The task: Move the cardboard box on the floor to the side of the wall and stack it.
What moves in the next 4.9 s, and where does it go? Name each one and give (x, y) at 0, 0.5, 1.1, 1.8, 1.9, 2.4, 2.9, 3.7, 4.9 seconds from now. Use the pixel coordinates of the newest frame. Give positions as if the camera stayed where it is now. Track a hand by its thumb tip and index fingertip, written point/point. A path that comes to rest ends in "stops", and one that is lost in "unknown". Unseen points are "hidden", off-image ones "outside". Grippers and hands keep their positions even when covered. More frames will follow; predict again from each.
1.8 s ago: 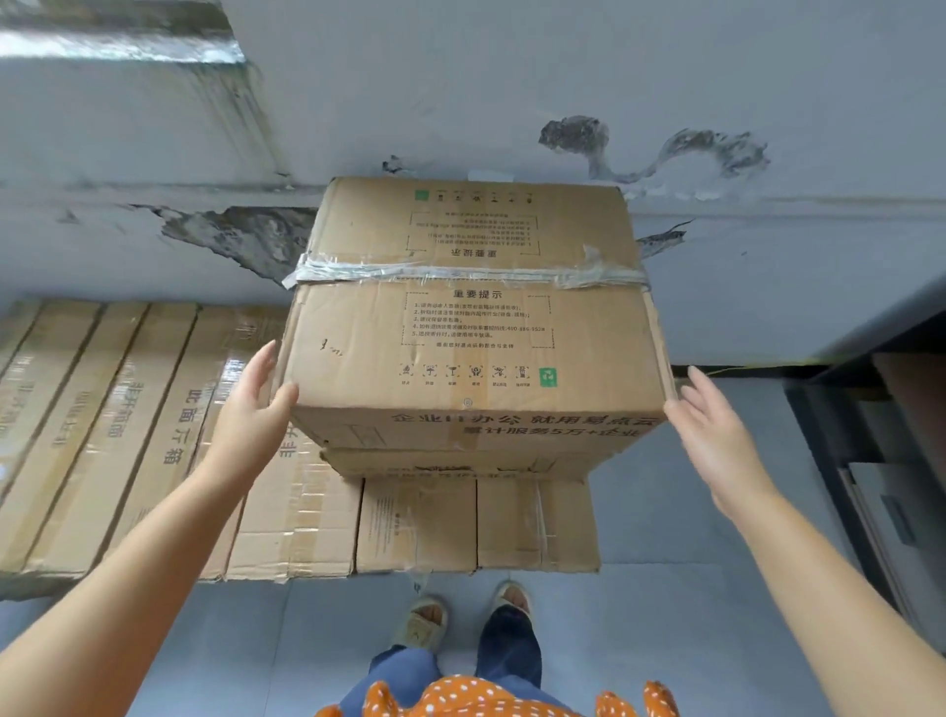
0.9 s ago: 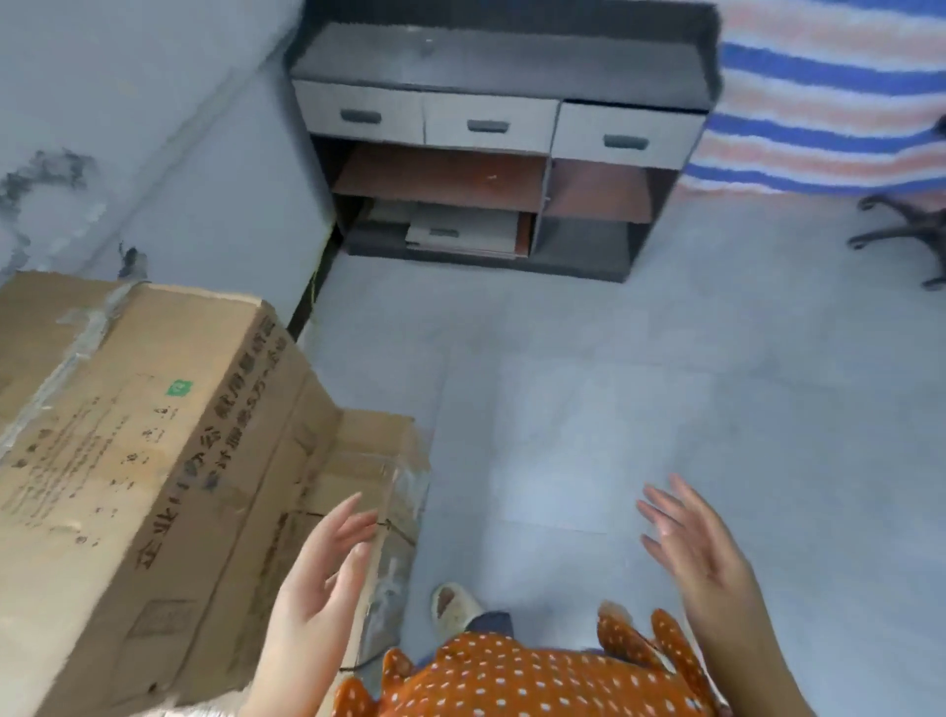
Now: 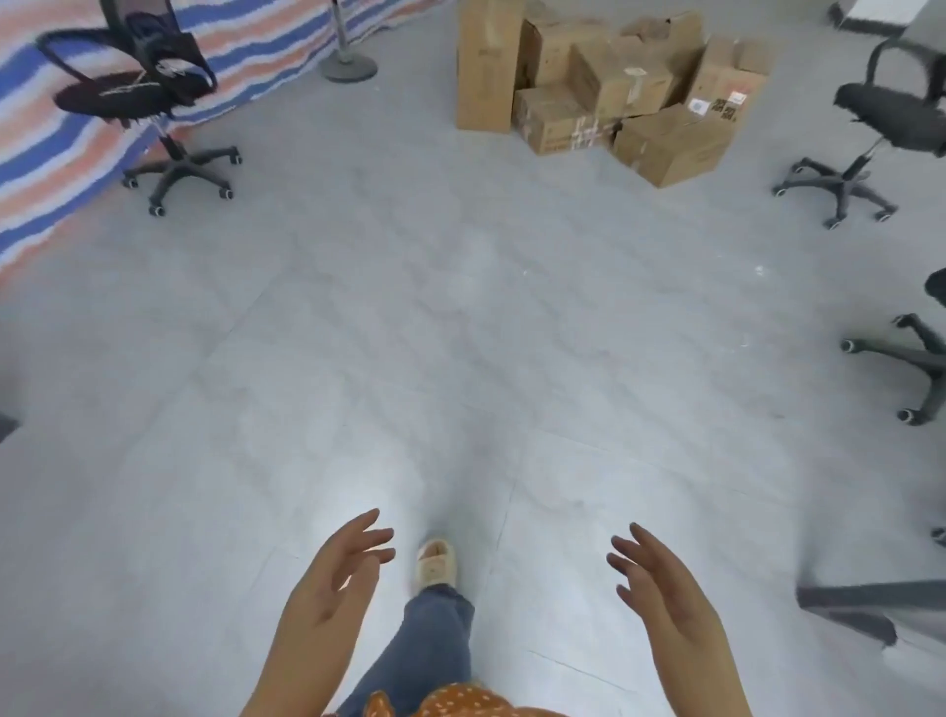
cardboard box with split taped flaps: (673, 145) (673, 145) (673, 145) (673, 145) (673, 145) (673, 145) (673, 145) (673, 145) (688, 123)
left hand: (370, 557)/(387, 520) (503, 261)/(519, 237) (630, 155)/(645, 137) (696, 50)/(706, 40) (701, 35)/(712, 25) (745, 20)/(754, 13) outside (747, 8)/(746, 5) (674, 123)/(679, 124)
right hand: (618, 567)/(624, 524) (678, 318)/(678, 290) (788, 188)/(785, 171) (817, 90)/(814, 84) (817, 74)/(814, 69) (844, 43)/(840, 43) (863, 11)/(859, 8) outside (731, 101)/(730, 109)

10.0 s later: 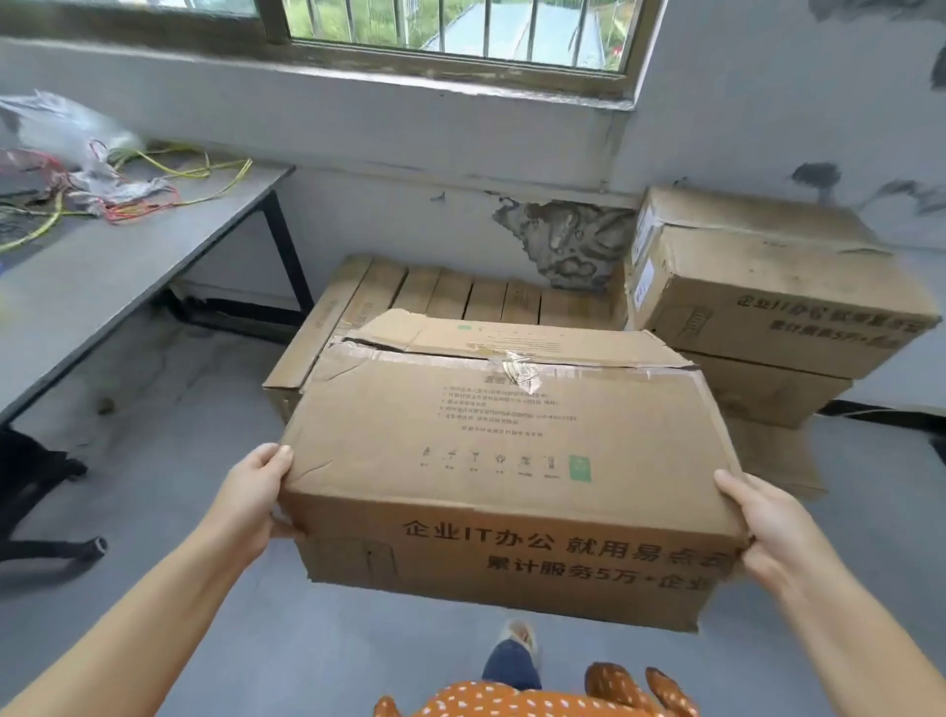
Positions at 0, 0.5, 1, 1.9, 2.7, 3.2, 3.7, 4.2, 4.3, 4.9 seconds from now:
cardboard box with split taped flaps: (510, 455) (516, 297) (515, 268) (529, 293) (524, 299) (524, 299) hidden hidden hidden hidden
left hand: (286, 449)/(306, 461) (371, 276)/(382, 281) (415, 259)/(419, 263) (442, 304)/(430, 300) (488, 231)/(496, 223) (565, 357)/(593, 355) outside unknown
right hand: (716, 482)/(702, 476) (656, 278)/(648, 273) (615, 274)/(615, 273) (611, 333)/(616, 331) (627, 285)/(644, 301) (627, 535)/(679, 606) unknown

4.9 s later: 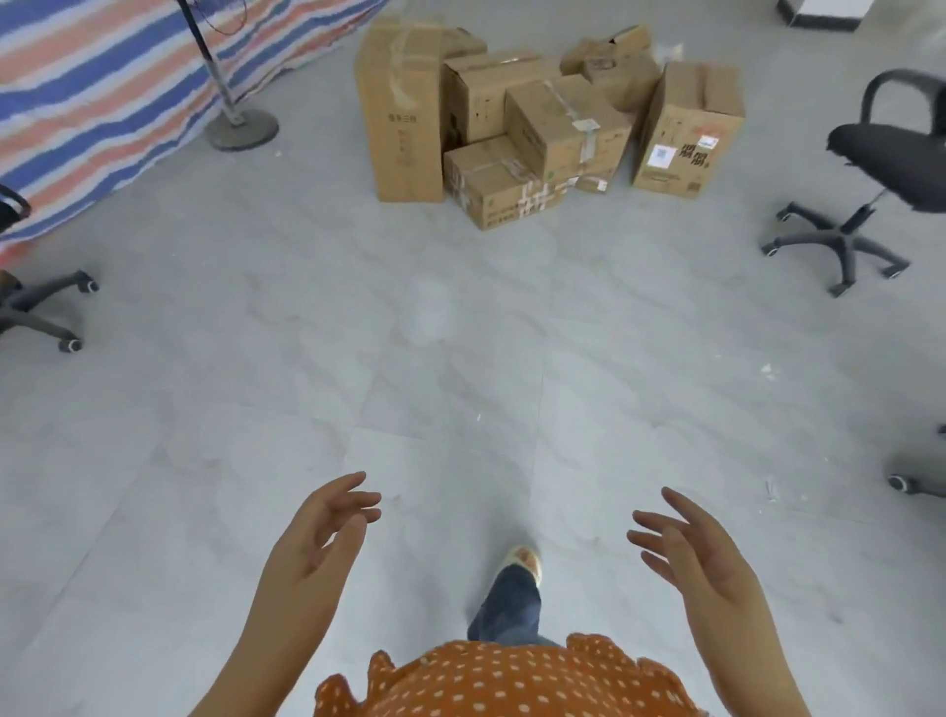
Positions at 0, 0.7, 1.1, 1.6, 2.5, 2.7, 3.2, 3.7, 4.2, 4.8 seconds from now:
taped cardboard box with white shipping label: (566, 129) (566, 129) (566, 129) (566, 129) (566, 129) (566, 129) (557, 126) (548, 153) (568, 131) (590, 79)
left hand: (365, 513)/(383, 471) (582, 136)/(569, 146) (600, 69)/(606, 58) (646, 24)/(654, 11) outside outside (592, 91)/(586, 102) (603, 133)/(603, 138) (605, 117)/(601, 127) (674, 45)/(669, 57)
right hand: (667, 524)/(655, 488) (722, 201)/(717, 184) (741, 49)/(731, 90) (762, 3)/(756, 7) outside outside (580, 49)/(575, 57) (565, 80)/(567, 85) (583, 50)/(586, 55) outside

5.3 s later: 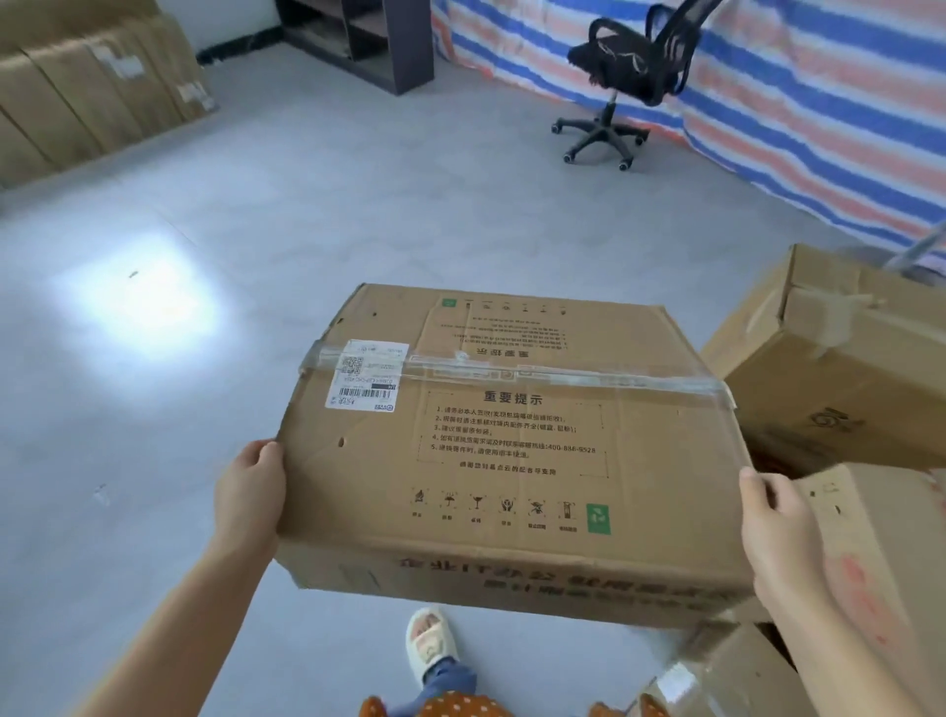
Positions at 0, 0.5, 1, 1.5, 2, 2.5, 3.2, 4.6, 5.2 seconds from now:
taped cardboard box with white shipping label: (510, 444) (400, 312) (361, 179) (280, 94) (222, 41) outside outside outside outside
left hand: (267, 447)/(288, 437) (167, 337)/(188, 323) (195, 198)/(206, 191) (136, 100)/(144, 99) (104, 48)/(110, 36) (68, 4)/(71, 3) outside outside outside
right hand: (745, 461)/(731, 487) (567, 256)/(566, 288) (480, 105)/(480, 112) (373, 31)/(372, 39) outside outside outside outside outside

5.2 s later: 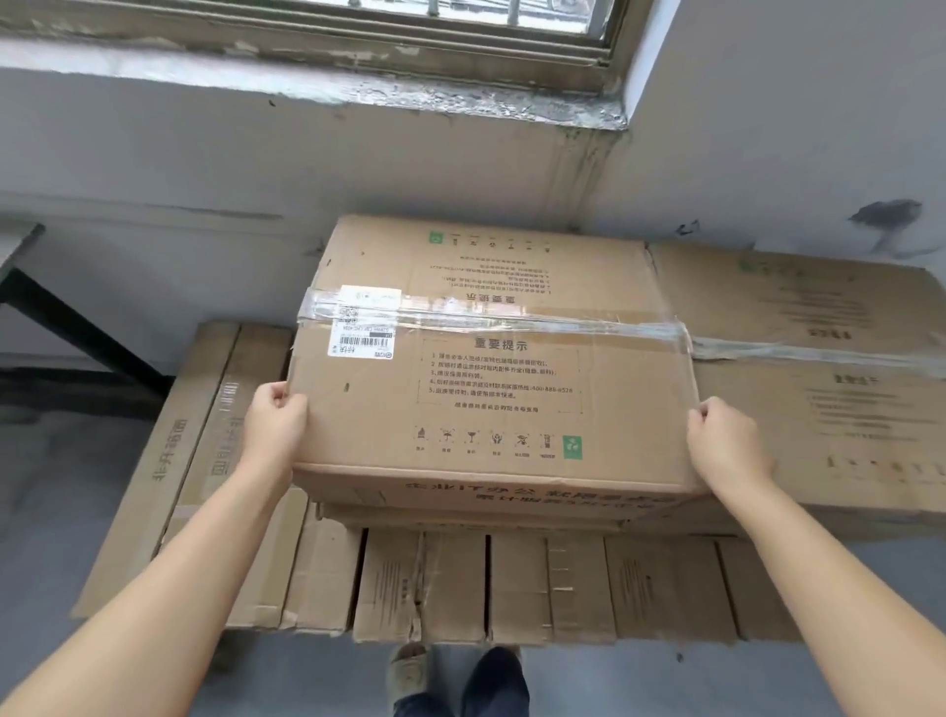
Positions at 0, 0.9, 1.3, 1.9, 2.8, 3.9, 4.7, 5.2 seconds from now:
taped cardboard box with white shipping label: (495, 362) (482, 427) (482, 427) hidden hidden hidden hidden hidden
left hand: (299, 397)/(299, 383) (295, 534)/(312, 479) outside outside unknown
right hand: (700, 409)/(703, 418) (635, 657)/(646, 616) outside unknown

